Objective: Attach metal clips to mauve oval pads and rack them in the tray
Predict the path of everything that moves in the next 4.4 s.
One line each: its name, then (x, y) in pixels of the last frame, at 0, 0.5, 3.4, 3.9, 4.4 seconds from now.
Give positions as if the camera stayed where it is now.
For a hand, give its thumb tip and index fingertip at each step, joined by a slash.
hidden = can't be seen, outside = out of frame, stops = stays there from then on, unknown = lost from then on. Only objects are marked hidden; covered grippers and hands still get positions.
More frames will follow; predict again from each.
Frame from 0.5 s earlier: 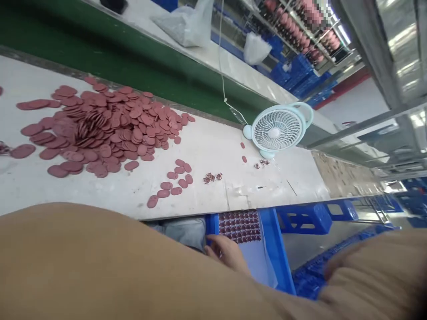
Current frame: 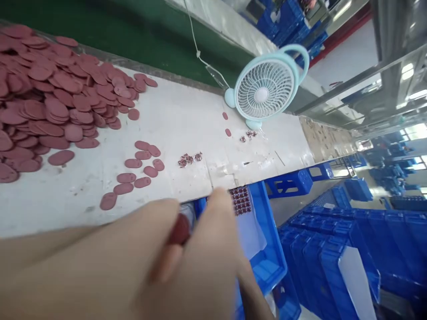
mauve oval pad: hidden (154, 222) (172, 198) (165, 199) (158, 197)

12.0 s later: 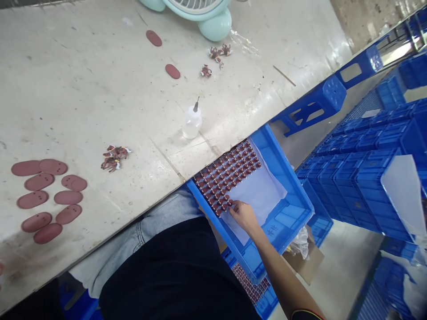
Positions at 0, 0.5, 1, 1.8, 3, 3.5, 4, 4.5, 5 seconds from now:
clear glue bottle: (192, 122) (192, 122) (192, 122) (101, 254) hidden hidden hidden (108, 146) outside
mauve oval pad: hidden hidden (17, 269) (47, 257) (23, 271) (21, 276) (15, 278) (12, 276) outside
right hand: (228, 208)/(231, 205) (226, 206)/(229, 205) (229, 181)/(215, 192) unknown

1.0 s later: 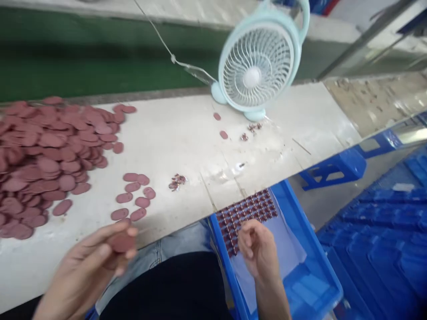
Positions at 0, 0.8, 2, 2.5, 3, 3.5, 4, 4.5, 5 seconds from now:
clear glue bottle: (231, 172) (191, 244) hidden (153, 260) (117, 269) (191, 178) (155, 183) stops
mauve oval pad: (121, 242) (142, 239) (134, 244) (133, 246) (132, 246) (122, 246) (111, 248) (107, 247) (115, 254)
metal clip: (174, 185) (174, 185) (174, 185) (174, 185) (174, 185) (174, 185) (175, 185) (168, 206) (134, 242)
left hand: (125, 236)/(128, 229) (138, 247)/(143, 228) (129, 251)/(139, 232) (129, 254)/(138, 234) (129, 256)/(133, 235) (117, 252)/(123, 235) (106, 251)/(114, 235) (105, 256)/(107, 240) (115, 268)/(107, 251)
right hand: (255, 221)/(241, 227) (147, 261)/(163, 228) unknown

